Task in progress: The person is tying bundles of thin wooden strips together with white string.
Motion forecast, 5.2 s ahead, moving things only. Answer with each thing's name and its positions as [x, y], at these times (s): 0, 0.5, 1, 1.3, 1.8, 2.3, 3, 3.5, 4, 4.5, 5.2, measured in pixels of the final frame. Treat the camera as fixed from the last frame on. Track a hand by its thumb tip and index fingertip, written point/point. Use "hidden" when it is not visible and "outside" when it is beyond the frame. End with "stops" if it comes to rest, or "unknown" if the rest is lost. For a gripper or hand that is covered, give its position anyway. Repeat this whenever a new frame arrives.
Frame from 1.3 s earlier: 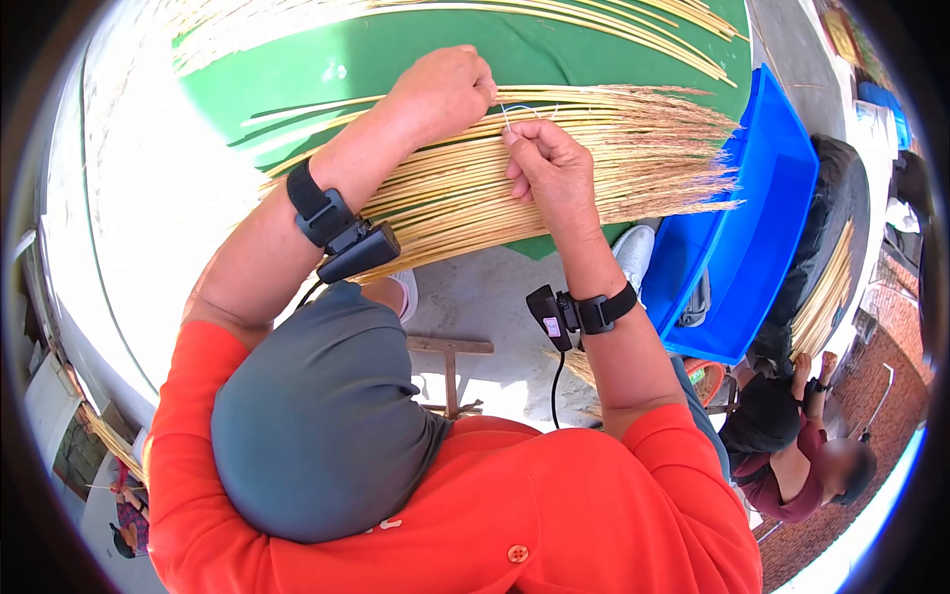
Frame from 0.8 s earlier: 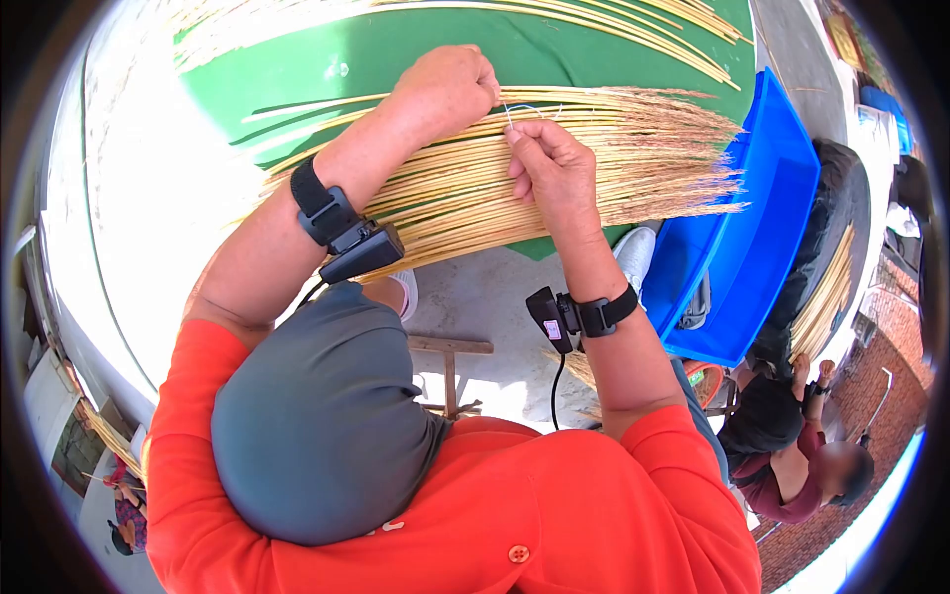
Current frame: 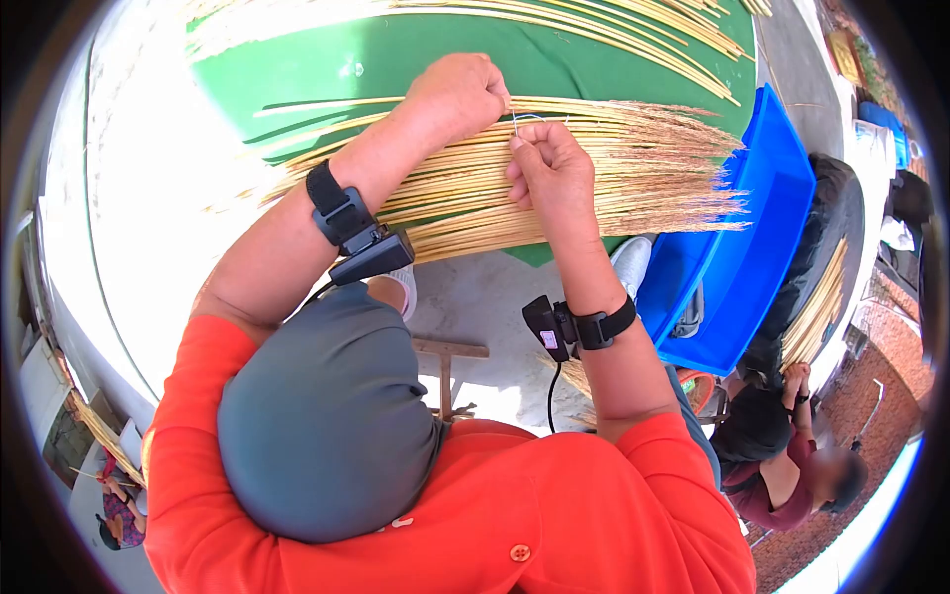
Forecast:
white string: [524, 117] [524, 117] [510, 111] [527, 140] [519, 148] [515, 135] [553, 107] [572, 140] [550, 132] [548, 138] [552, 148]
left hand: [502, 97]/[492, 98] [502, 100]/[493, 101] [496, 103]/[488, 105] [497, 104]/[491, 104] [490, 112]/[483, 111] [486, 118]/[480, 122] [478, 112]/[480, 115] [479, 116]/[470, 114] [491, 109]/[489, 105] [518, 114]/[501, 108] [521, 133]/[506, 126]
right hand: [517, 138]/[516, 140] [516, 134]/[517, 139] [512, 117]/[518, 120] [541, 97]/[550, 93] [505, 108]/[511, 106] [536, 56]/[535, 66] [654, 76]/[649, 77] [646, 113]/[641, 116] [601, 127]/[597, 129] stops

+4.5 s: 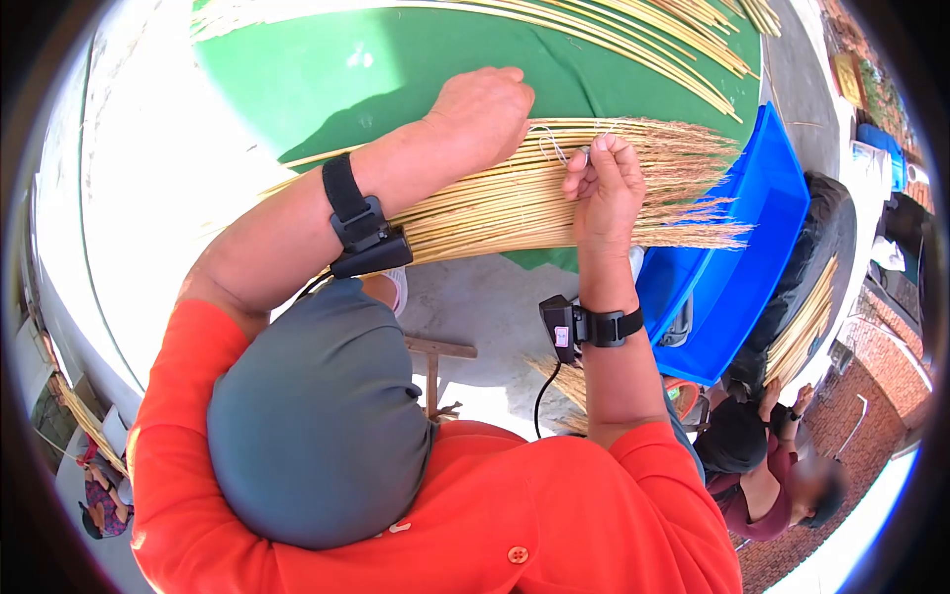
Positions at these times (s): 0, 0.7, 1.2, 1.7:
left hand: [525, 116]/[508, 109] [527, 136]/[512, 128] [527, 126]/[522, 119] [525, 123]/[516, 124]
right hand: [601, 137]/[599, 141] [602, 137]/[599, 141] [624, 140]/[619, 142] [632, 142]/[625, 142]

